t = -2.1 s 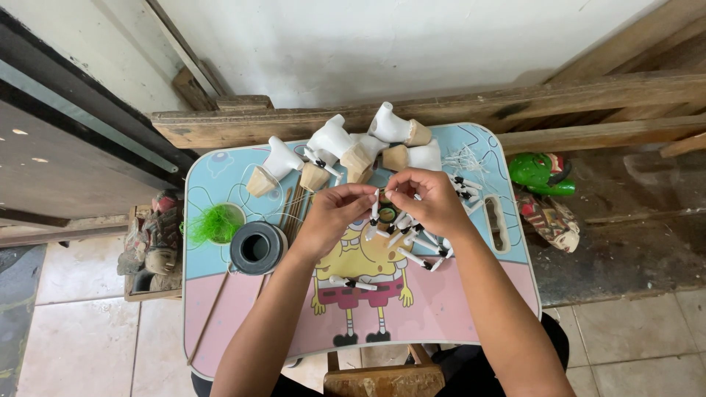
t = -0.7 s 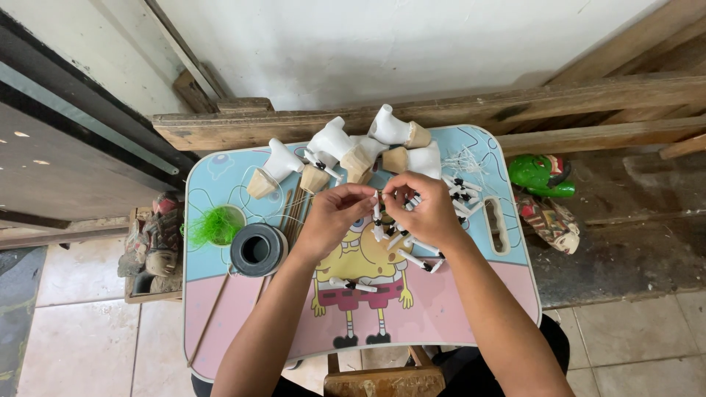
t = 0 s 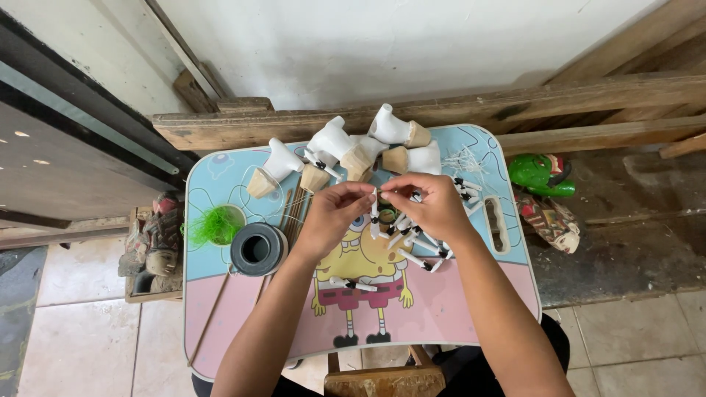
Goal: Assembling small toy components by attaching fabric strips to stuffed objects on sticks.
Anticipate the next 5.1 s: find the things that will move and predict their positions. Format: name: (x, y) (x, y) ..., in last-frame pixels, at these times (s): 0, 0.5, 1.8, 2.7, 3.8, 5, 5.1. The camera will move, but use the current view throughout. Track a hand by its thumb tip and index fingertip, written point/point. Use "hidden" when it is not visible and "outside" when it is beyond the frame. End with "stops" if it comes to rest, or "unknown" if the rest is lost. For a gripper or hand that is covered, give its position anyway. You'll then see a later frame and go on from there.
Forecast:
white jointed puppet arm with black band: (374, 217) (366, 213) (280, 186) (256, 183) (261, 183) (270, 186) (272, 185)
thin white string: (378, 192) (378, 195) (297, 220) (292, 218) (298, 219) (314, 207) (325, 201)
left hand: (375, 201)/(376, 190) (377, 203)/(378, 194) (273, 159)/(280, 157) (244, 152)/(252, 151) (251, 154)/(259, 152) (265, 156)/(271, 155) (269, 156)/(274, 156)
right hand: (386, 194)/(382, 188) (381, 198)/(383, 190) (390, 195)/(385, 191) (343, 218)/(340, 211) (345, 216)/(334, 210) (354, 200)/(351, 204) (385, 194)/(381, 190)

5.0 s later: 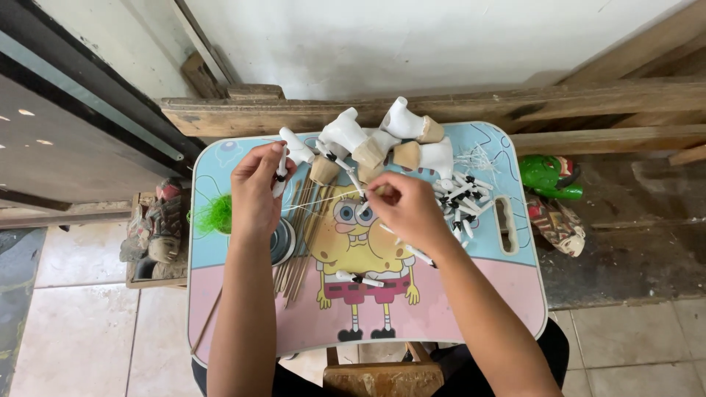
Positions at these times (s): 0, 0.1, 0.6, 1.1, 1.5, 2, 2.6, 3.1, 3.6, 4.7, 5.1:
white jointed puppet arm with black band: (281, 176) (283, 175) (300, 180) (339, 183) (351, 197) stops
thin white string: (325, 200) (337, 194) (432, 184) (397, 185) (396, 170) (396, 167) (391, 175) (391, 175) (390, 175) (386, 178) (386, 182)
left hand: (277, 145)/(283, 145) (281, 146)/(287, 146) (303, 155)/(306, 159) (346, 171)/(345, 169) (362, 177)/(363, 177) (351, 172)/(357, 171) (352, 168)/(358, 169) (355, 170)/(359, 171) (354, 171)/(360, 172) (349, 170)/(357, 171) (348, 170)/(355, 170)
right hand: (366, 194)/(364, 198) (398, 189)/(394, 185) (542, 161)/(532, 150) (457, 173)/(455, 158) (431, 180)/(428, 166) (427, 176)/(425, 164) (425, 177)/(424, 166) (423, 177)/(423, 166) (420, 179)/(420, 167) (411, 184)/(411, 176) (416, 180)/(413, 176)

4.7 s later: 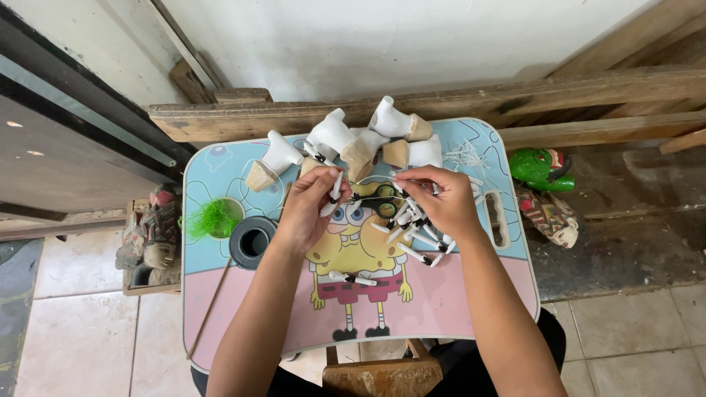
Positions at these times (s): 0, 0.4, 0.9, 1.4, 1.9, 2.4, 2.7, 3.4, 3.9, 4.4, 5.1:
thin white string: (373, 179) (373, 182) (373, 182) (375, 188) (378, 184) (373, 172) (374, 183) (393, 166) (392, 162) (373, 180) (360, 187)
right hand: (397, 184)/(396, 175) (402, 180)/(399, 175) (400, 183)/(398, 178) (401, 178)/(398, 175) (407, 173)/(406, 168) (411, 177)/(395, 167) (402, 178)/(393, 171) (419, 173)/(411, 154) (406, 184)/(397, 165) (388, 194)/(382, 186) (377, 200)/(372, 191)

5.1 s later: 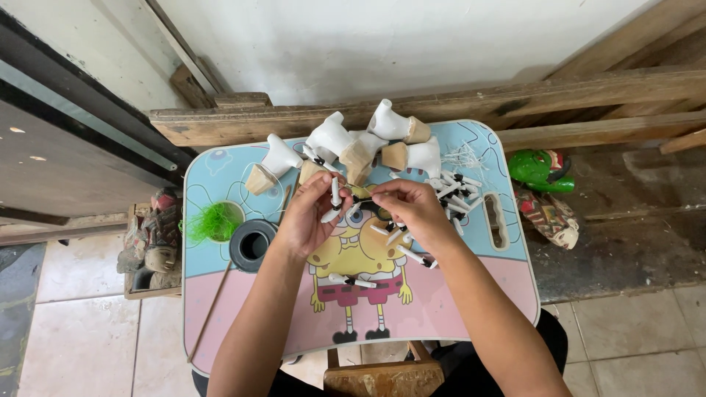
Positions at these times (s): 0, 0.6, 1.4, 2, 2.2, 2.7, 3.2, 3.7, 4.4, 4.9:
thin white string: (359, 189) (359, 189) (367, 181) (370, 191) (382, 189) (357, 195) (360, 197) (359, 197) (376, 184) (376, 187)
left hand: (329, 176)/(340, 178) (332, 178)/(342, 179) (345, 183)/(352, 184) (345, 181)/(351, 183) (340, 180)/(348, 182) (327, 176)/(338, 178) (334, 179)/(343, 182) (334, 179)/(345, 182) (342, 182)/(351, 185) (347, 185)/(355, 186)
right hand: (376, 201)/(371, 192) (374, 201)/(371, 192) (376, 201)/(369, 186) (382, 199)/(373, 191) (388, 193)/(382, 185) (372, 205)/(366, 200) (372, 201)/(366, 196) (373, 202)/(367, 197) (381, 199)/(371, 182) (385, 197)/(376, 188)

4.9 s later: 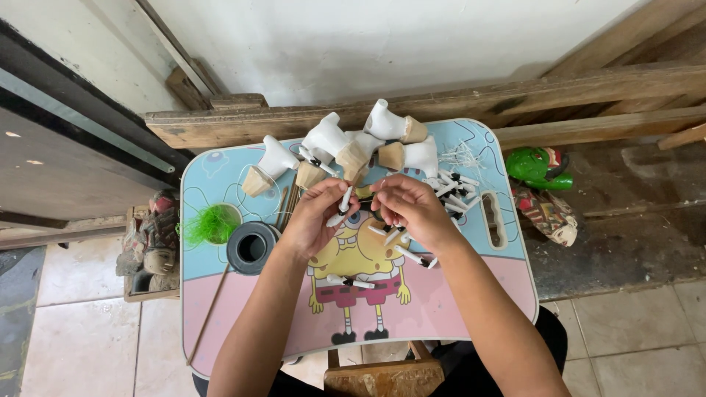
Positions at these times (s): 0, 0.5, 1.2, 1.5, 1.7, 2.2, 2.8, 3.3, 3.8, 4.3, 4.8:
white jointed puppet arm with black band: (342, 210) (340, 208) (326, 201) (316, 197) (306, 194) (278, 189) (313, 203) (332, 207) (327, 202) stops
thin white string: (373, 187) (386, 178) (373, 183) (371, 175) (366, 172) (355, 174) (363, 185) (372, 188) (346, 191) stops
left hand: (344, 186)/(351, 187) (342, 183)/(348, 186) (319, 171)/(330, 175) (300, 168)/(313, 170) (285, 169)/(296, 168) (248, 169)/(255, 169) (294, 184)/(303, 187) (331, 188)/(334, 189) (321, 179)/(328, 181) (324, 177)/(330, 179) (328, 179)/(333, 182)
right hand: (382, 197)/(372, 189) (392, 189)/(385, 184) (429, 175)/(422, 178) (440, 164)/(432, 165) (447, 159)/(441, 160) (446, 161)/(440, 163) (417, 185)/(411, 175) (414, 182)/(408, 180) (391, 244)/(386, 239) (375, 288)/(370, 273) (369, 278)/(367, 268)

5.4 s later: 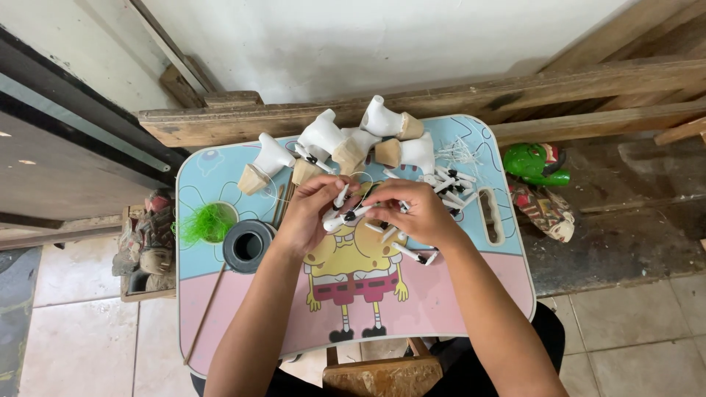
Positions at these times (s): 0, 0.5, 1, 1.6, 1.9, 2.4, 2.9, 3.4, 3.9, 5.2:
white jointed puppet arm with black band: (338, 204) (346, 206) (348, 206) (350, 204) (351, 198) (352, 201) (352, 202) (337, 197) (332, 199) (345, 192)
white jointed puppet arm with black band: (349, 216) (352, 210) (357, 205) (360, 202) (399, 193) (375, 206) (369, 210) (377, 204) (378, 212) (391, 204)
left hand: (342, 183)/(345, 185) (355, 193)/(355, 194) (362, 187)/(363, 187) (361, 187)/(362, 187) (357, 183)/(359, 184) (359, 184)/(361, 188) (361, 185)/(362, 189) (342, 177)/(346, 182) (336, 177)/(340, 182) (348, 194)/(360, 182)
right hand: (367, 212)/(362, 205) (368, 206)/(362, 196) (370, 199)/(368, 186) (366, 198)/(368, 182) (383, 185)/(387, 186) (365, 200)/(367, 174) (367, 199)/(366, 184) (379, 191)/(380, 175) (375, 200)/(374, 186) (392, 187)/(389, 172)

